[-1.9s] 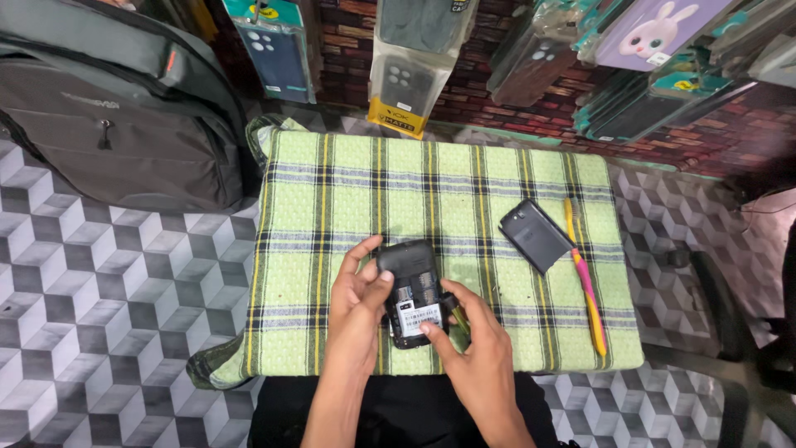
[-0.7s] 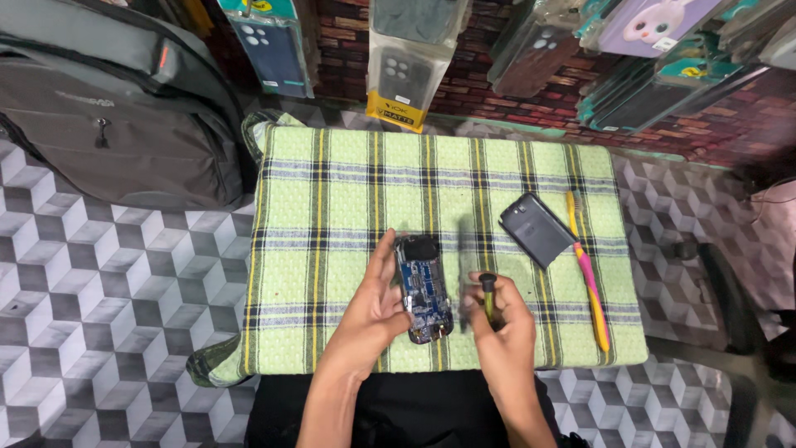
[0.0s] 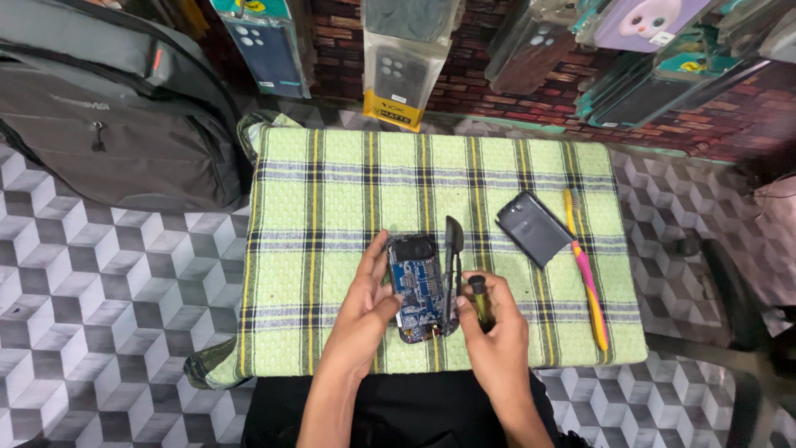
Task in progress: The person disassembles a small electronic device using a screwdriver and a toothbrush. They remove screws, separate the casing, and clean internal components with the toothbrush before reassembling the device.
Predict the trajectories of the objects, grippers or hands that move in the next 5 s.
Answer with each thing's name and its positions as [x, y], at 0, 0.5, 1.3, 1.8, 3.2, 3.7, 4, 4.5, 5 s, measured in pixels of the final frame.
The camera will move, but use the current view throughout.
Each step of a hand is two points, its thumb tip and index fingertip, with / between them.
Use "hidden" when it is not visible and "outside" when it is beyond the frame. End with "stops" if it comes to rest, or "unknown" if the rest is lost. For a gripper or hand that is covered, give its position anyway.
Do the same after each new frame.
black phone housing with white label: [451, 276] [420, 287] [411, 286] [414, 285] [455, 292] [492, 283] [493, 284] [475, 286] [424, 288]
black and green screwdriver: [481, 302] [455, 312] [442, 314] [460, 308] [478, 305] [505, 298] [505, 300] [497, 299] [471, 312]
left hand: [399, 304]/[384, 232] [399, 305]/[389, 232] [401, 289]/[384, 229] [401, 296]/[390, 231] [413, 283]/[413, 239] [414, 286]/[411, 245] [409, 283]/[406, 250] [403, 274]/[394, 244] [387, 260]/[402, 247]
right hand: [461, 299]/[466, 277] [449, 312]/[452, 286] [438, 317]/[433, 290] [444, 304]/[451, 274] [470, 298]/[470, 294] [489, 291]/[484, 270] [487, 292]/[481, 269] [483, 289]/[474, 276] [455, 301]/[457, 277]

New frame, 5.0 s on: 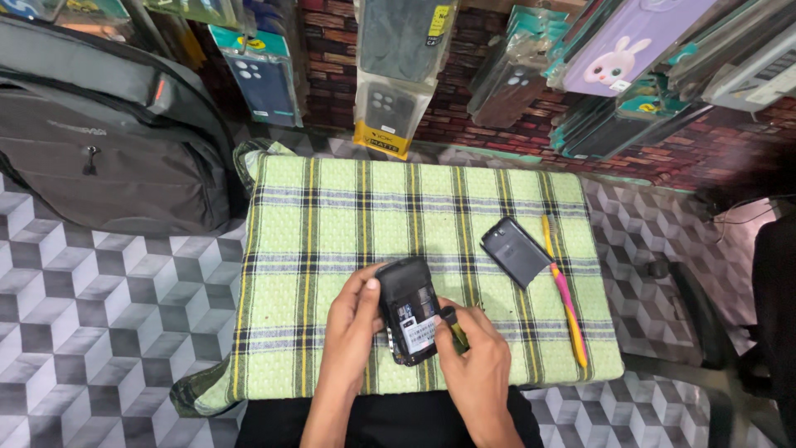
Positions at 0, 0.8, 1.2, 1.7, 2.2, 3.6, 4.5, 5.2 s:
phone body with blue circuit board: [400, 316] [395, 318] [395, 316] [398, 316] [442, 300] [434, 287] [427, 305] [417, 343]
black phone housing with white label: [412, 310] [403, 314] [405, 312] [405, 312] [454, 292] [514, 286] [530, 281] [529, 279]
black and green screwdriver: [456, 332] [449, 341] [450, 336] [453, 334] [489, 320] [528, 318] [572, 308] [562, 337]
left hand: [376, 283]/[390, 270] [379, 282]/[384, 267] [380, 282]/[385, 267] [379, 286]/[387, 269] [433, 343]/[436, 319] [413, 304]/[425, 289] [413, 313]/[423, 290] [428, 313]/[415, 309]
right hand: [441, 322]/[442, 299] [431, 332]/[434, 309] [436, 328]/[436, 306] [429, 331]/[426, 325] [471, 316]/[465, 309] [507, 309]/[499, 293] [554, 295]/[574, 291] [555, 336]/[634, 342]

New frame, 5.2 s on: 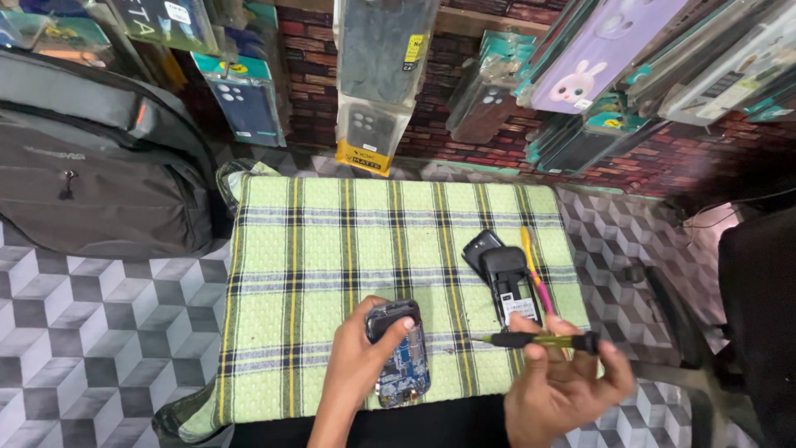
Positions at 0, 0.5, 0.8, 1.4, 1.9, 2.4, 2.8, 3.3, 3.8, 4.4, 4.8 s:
phone body with blue circuit board: [400, 355] [403, 367] [402, 366] [403, 369] stops
black and green screwdriver: [537, 340] [473, 335] [472, 341] [463, 331] [467, 333] [473, 328] [474, 330] [474, 331] [476, 333] stops
left hand: [410, 324]/[398, 321] [419, 334]/[419, 321] [419, 332]/[417, 319] [420, 333]/[419, 321] [421, 336]/[420, 326] [422, 336]/[422, 323] [421, 337]/[421, 324] stops
right hand: [531, 339]/[603, 341] [464, 334]/[515, 345] [459, 339]/[512, 348] [441, 332]/[501, 338] [454, 338]/[508, 335] [455, 345]/[516, 338] [455, 338]/[516, 335] [465, 338]/[515, 331] [451, 349]/[519, 338] [468, 342]/[523, 333] [453, 345]/[514, 335]

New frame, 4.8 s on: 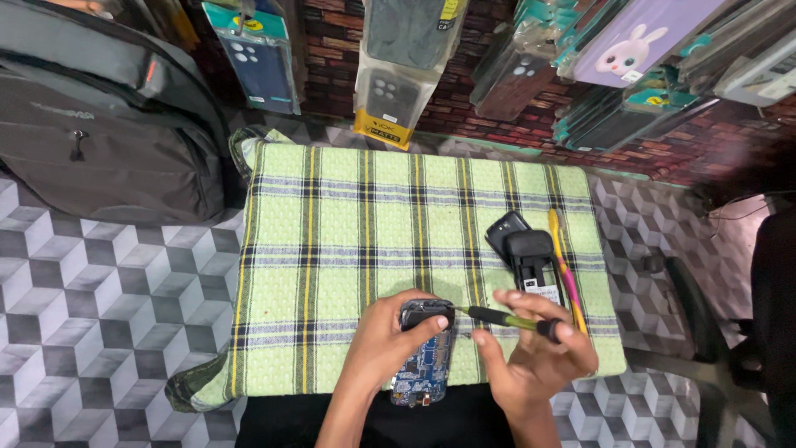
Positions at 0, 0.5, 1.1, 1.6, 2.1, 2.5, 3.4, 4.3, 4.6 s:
black and green screwdriver: [510, 320] [502, 328] [525, 330] [486, 324] [481, 332] [507, 308] [504, 346] [482, 349] [480, 345]
left hand: [446, 321]/[444, 311] [446, 323]/[443, 312] [446, 323]/[443, 312] [449, 326]/[444, 314] [449, 342]/[444, 330] [447, 332]/[441, 318] [445, 329]/[439, 322] stops
right hand: [478, 331]/[550, 325] [469, 322]/[538, 333] [488, 325]/[568, 342] [466, 323]/[493, 275] [469, 336]/[482, 273] [494, 307]/[518, 259] [479, 337]/[552, 363] [461, 342]/[524, 362] [463, 342]/[527, 367]

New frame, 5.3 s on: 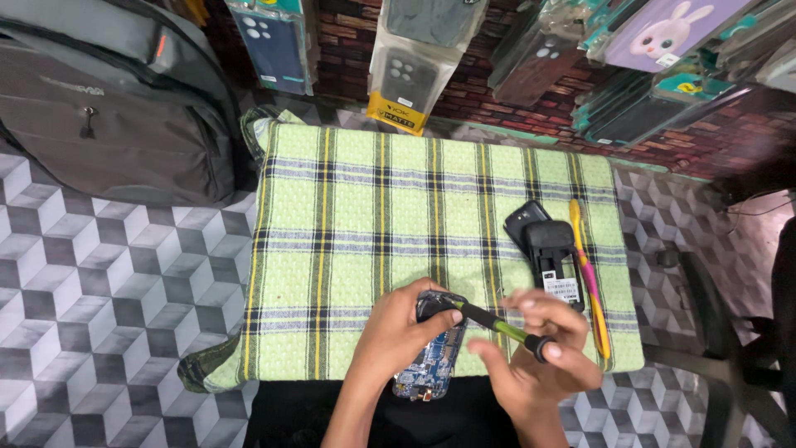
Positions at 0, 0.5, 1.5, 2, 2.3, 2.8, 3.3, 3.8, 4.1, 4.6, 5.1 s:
phone body with blue circuit board: [430, 348] [430, 347] [432, 350] [433, 348] [432, 350] [432, 349] [431, 349] [431, 350] [440, 327] [422, 304] [423, 308]
black and green screwdriver: [499, 325] [502, 323] [502, 328] [504, 323] [506, 325] [510, 326] [504, 327] [506, 325] [487, 287] [446, 227] [450, 225]
left hand: [459, 318]/[450, 308] [459, 316]/[449, 306] [460, 318]/[452, 307] [461, 317]/[451, 309] [460, 319]/[449, 311] [461, 320]/[451, 310] [461, 318]/[451, 310] [461, 318]/[451, 310] [457, 296]/[433, 271] [417, 294]/[408, 243] [414, 290]/[401, 261]
right hand: [471, 336]/[552, 347] [499, 330]/[560, 342] [485, 331]/[555, 345] [475, 338]/[561, 343] [484, 339]/[553, 340] [492, 323]/[557, 339] [482, 337]/[549, 346] [503, 327]/[558, 339] [472, 292]/[529, 288] [428, 233]/[458, 209] [434, 237]/[463, 200]

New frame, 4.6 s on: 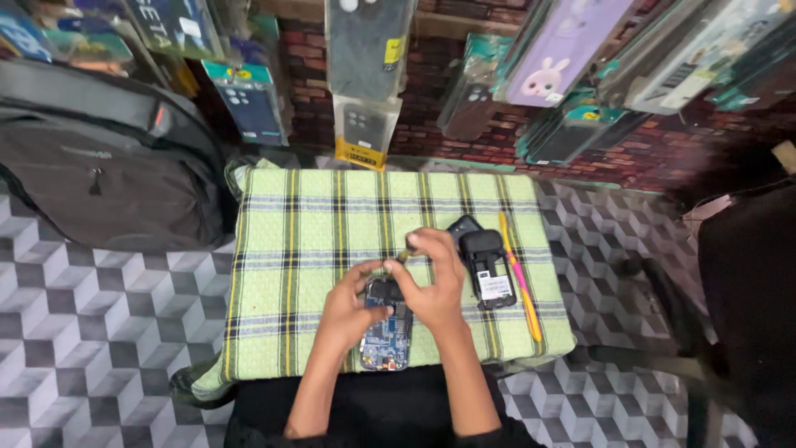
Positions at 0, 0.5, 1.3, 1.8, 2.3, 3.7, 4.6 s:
phone body with blue circuit board: [387, 325] [387, 329] [401, 337] stops
black and green screwdriver: [405, 253] [409, 251] [426, 263] [426, 273] [424, 276] [425, 267] [420, 276]
left hand: [388, 314]/[379, 267] [384, 311]/[372, 285] [389, 258]/[385, 236] [372, 242]/[373, 228] [346, 227]/[333, 266] [393, 316]/[392, 282] [393, 323]/[385, 289]
right hand: [391, 259]/[413, 236] [396, 262]/[419, 227] [414, 273]/[434, 247] [415, 281]/[438, 261] [416, 284]/[439, 264] [421, 277]/[442, 244] [409, 284]/[430, 260]

